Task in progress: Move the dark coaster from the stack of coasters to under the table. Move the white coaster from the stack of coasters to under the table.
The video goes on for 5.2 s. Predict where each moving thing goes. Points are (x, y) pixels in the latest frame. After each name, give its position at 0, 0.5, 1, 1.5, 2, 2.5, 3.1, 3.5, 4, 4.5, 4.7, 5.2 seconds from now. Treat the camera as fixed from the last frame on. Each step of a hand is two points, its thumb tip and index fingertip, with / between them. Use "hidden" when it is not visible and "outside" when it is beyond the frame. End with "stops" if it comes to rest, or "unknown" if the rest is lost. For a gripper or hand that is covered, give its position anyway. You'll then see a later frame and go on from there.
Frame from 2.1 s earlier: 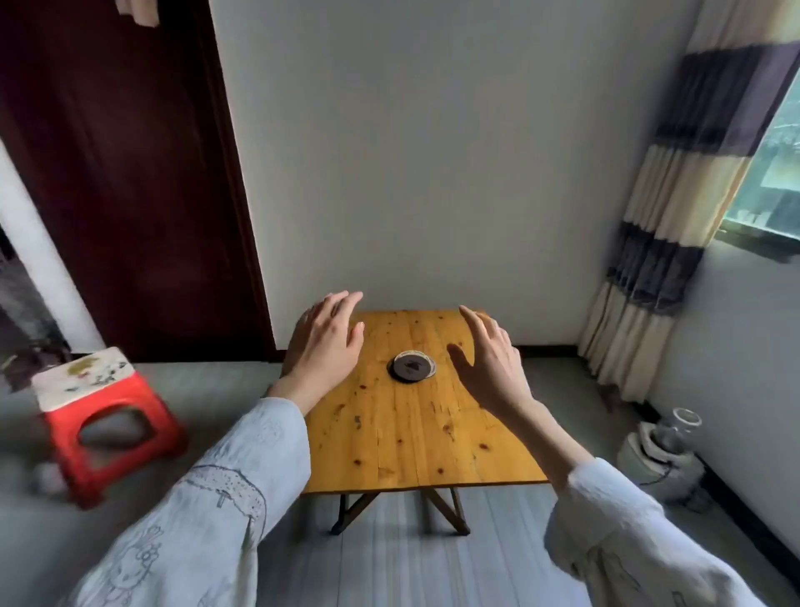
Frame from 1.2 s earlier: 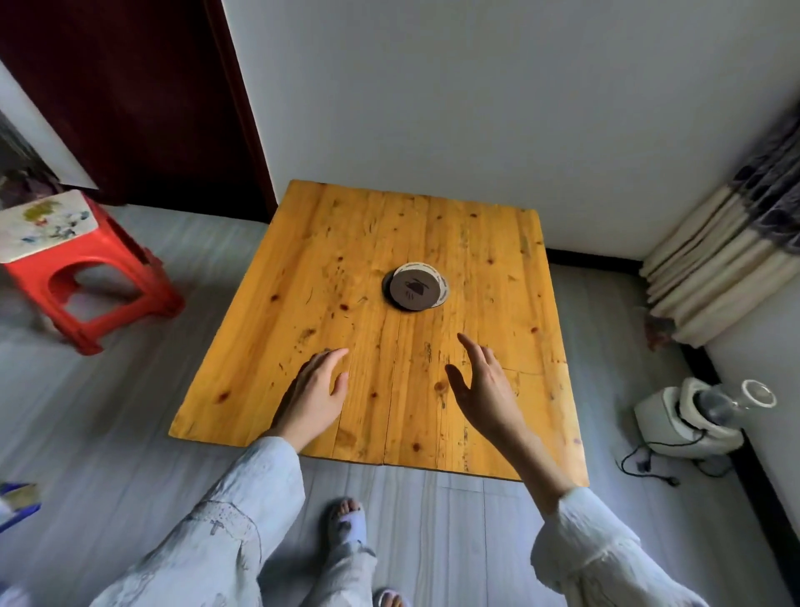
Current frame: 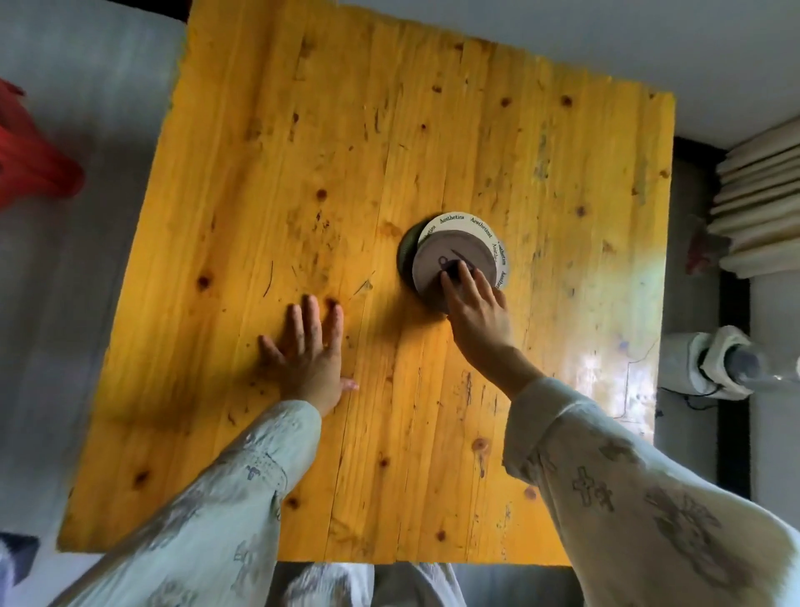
dark brown coaster with coffee cup print: (452, 269) (446, 354) (439, 413) (431, 434) (418, 445) (409, 479) (403, 504) (401, 511) stops
left hand: (359, 379)/(336, 301) (355, 381)/(336, 306) (376, 460)/(375, 421) (387, 454)/(383, 424) (370, 480)/(370, 446) (351, 487)/(361, 452) (345, 519)/(357, 480) (342, 527)/(355, 489) (344, 534)/(356, 495) (370, 491)/(374, 463) (439, 483)/(443, 458) outside
right hand: (456, 314)/(449, 268) (458, 392)/(446, 360) (453, 414)/(446, 400) (479, 431)/(471, 404) (463, 427)/(450, 405) (460, 494)/(449, 494) (459, 516)/(439, 500) (456, 523)/(436, 506) (458, 525)/(435, 509) (494, 515)/(477, 506) (571, 534)/(545, 519) outside

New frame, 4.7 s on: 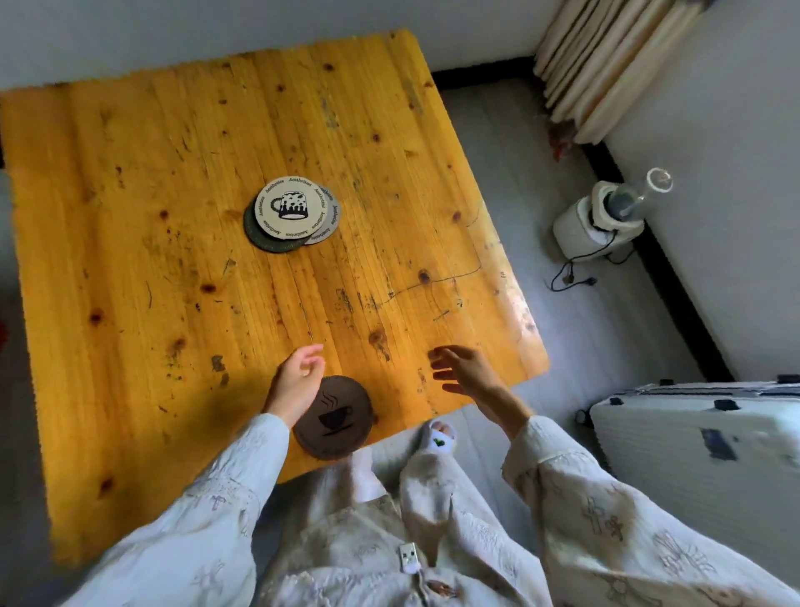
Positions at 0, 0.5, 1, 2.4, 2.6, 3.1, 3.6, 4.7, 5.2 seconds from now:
cream white coaster with mug print: (290, 207) (290, 207) (290, 207) (290, 207) (290, 207) (290, 207) (290, 209) (417, 191) (430, 190)
left hand: (321, 358)/(326, 345) (563, 342)/(556, 327) (653, 278)/(643, 267) (516, 158)/(504, 162) (487, 181)/(477, 184) (405, 234)/(354, 253) (408, 245)/(353, 259) (472, 216)/(456, 222) (461, 209)/(439, 203)
right hand: (444, 351)/(432, 356) (702, 349)/(683, 345) (780, 267)/(761, 264) (517, 75)/(508, 94) (476, 98)/(470, 115) (351, 179)/(333, 183) (321, 218)/(287, 219) (403, 180)/(391, 194) (407, 173)/(392, 185)

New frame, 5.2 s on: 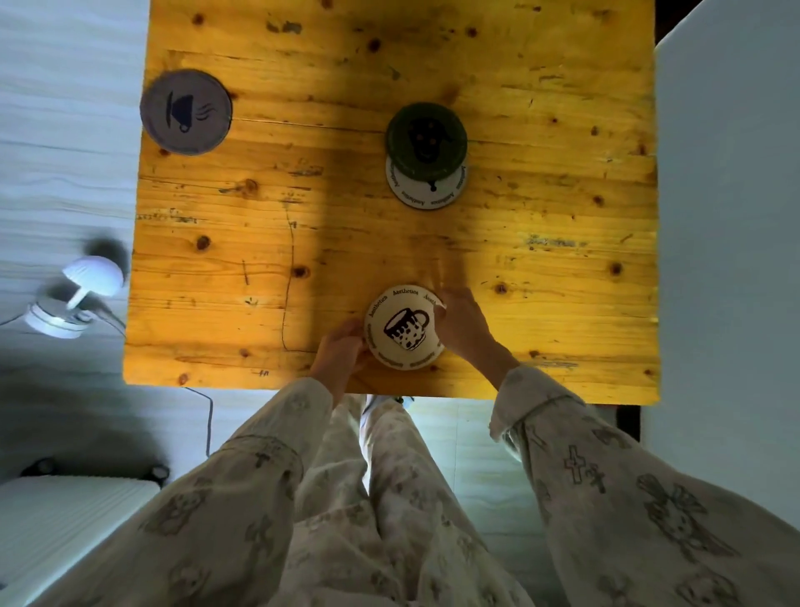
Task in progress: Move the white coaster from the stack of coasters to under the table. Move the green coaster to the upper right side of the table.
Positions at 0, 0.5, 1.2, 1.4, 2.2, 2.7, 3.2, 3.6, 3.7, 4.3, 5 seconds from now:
cream white coaster with mug print: (406, 327) (396, 338) (385, 349) stops
green coaster with teapot print: (426, 141) (426, 141) (426, 141) (426, 141) (426, 141) (426, 141) (425, 137) (446, 171) (464, 176) (530, 203) (571, 180)
left hand: (360, 348)/(379, 324) (355, 343)/(377, 324) (346, 357)/(365, 331) (349, 358)/(368, 333) (355, 316)/(355, 301) (365, 239)/(360, 159) (361, 243)/(357, 156) (370, 231)/(364, 157) (394, 207)/(387, 147) (525, 242)/(509, 193) (578, 217)/(559, 153)
right hand: (437, 305)/(435, 289) (435, 329)/(429, 317) (428, 349)/(416, 335) (429, 352)/(416, 337) (437, 314)/(436, 303) (435, 183)/(441, 154) (426, 175)/(424, 159) (492, 206)/(480, 190) (512, 207)/(501, 192) (577, 253)/(595, 222) (587, 251)/(605, 230)

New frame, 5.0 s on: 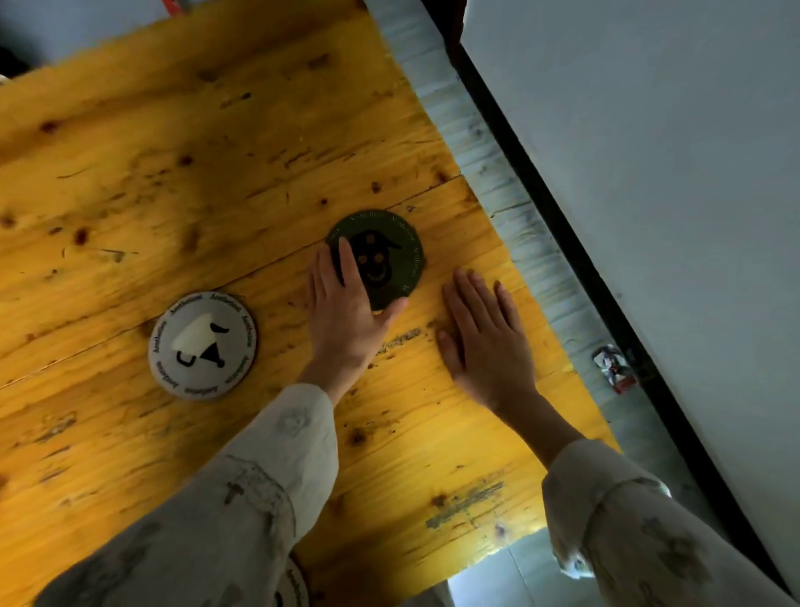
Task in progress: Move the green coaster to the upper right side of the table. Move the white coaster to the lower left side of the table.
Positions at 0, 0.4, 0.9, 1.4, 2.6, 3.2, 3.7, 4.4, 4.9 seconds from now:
green coaster with teapot print: (374, 259) (392, 242) (393, 216) (425, 203) (421, 204) stops
left hand: (405, 296)/(340, 238) (390, 294)/(373, 221) (408, 261)/(354, 210) (400, 234)/(399, 187) (407, 251)/(376, 201) (390, 255)/(367, 214) (208, 518)/(202, 469) outside outside
right hand: (439, 329)/(452, 286) (440, 329)/(451, 289) (439, 328)/(451, 286) (439, 329)/(449, 288) (461, 203)/(461, 180) (450, 224)/(472, 174) (274, 451)/(269, 386) outside outside

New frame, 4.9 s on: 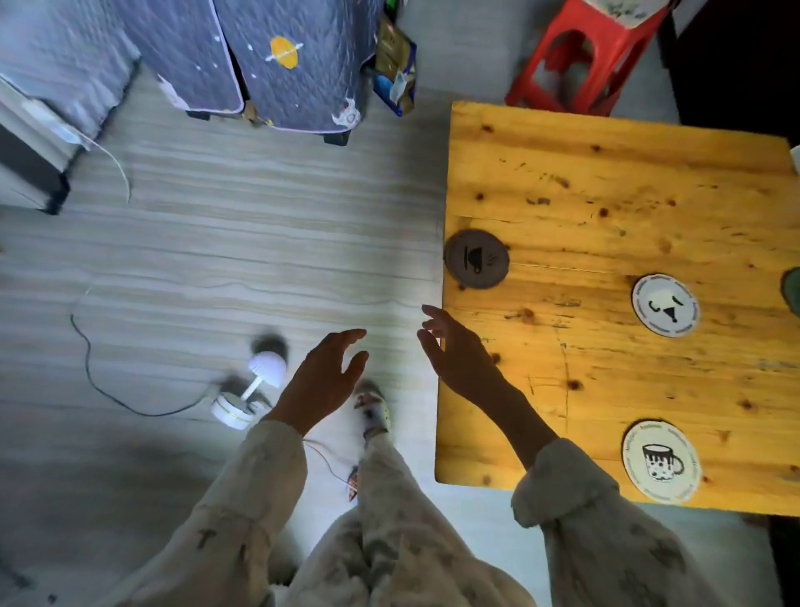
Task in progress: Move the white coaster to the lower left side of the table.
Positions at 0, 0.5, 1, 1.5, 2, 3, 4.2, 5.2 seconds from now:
greyish white coaster with kettle print: (665, 305) (665, 305) (665, 305) (665, 305) (665, 305) (665, 305) (636, 269) (630, 170)
left hand: (362, 351)/(363, 328) (374, 188)/(377, 176) (402, 72)/(410, 68) outside outside (686, 104)/(698, 123) (626, 181)/(689, 196) (624, 121)/(669, 127)
right hand: (419, 329)/(421, 303) (423, 190)/(428, 179) (447, 89)/(455, 88) outside/(505, 1) outside (685, 137)/(691, 159) (654, 247)/(667, 285) (644, 156)/(651, 181)

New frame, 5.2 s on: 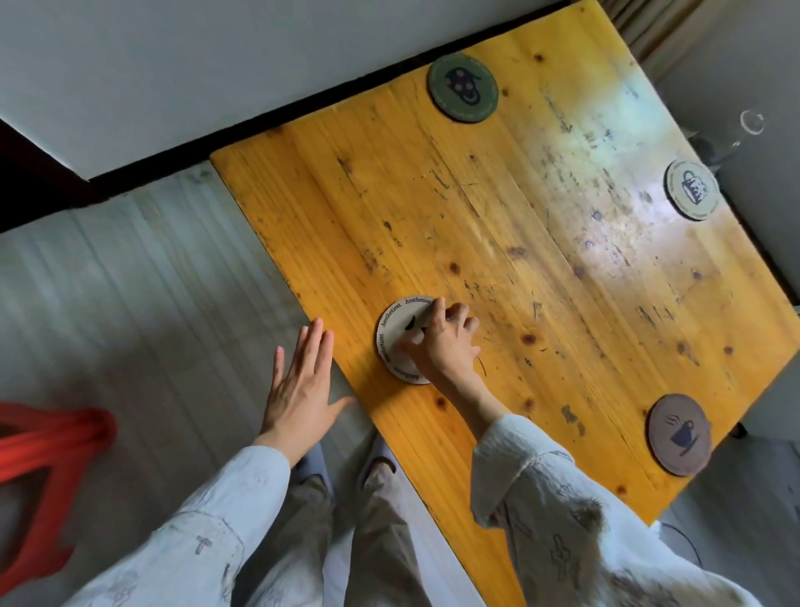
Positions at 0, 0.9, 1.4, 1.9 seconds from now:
greyish white coaster with kettle print: (418, 339) (371, 335) (375, 336) (380, 344)
left hand: (356, 394)/(325, 325) (358, 370)/(326, 309) (358, 371)/(332, 309) (362, 378)/(337, 316)
right hand: (409, 334)/(435, 306) (397, 322)/(402, 292) (405, 322)/(404, 306) (410, 332)/(410, 318)

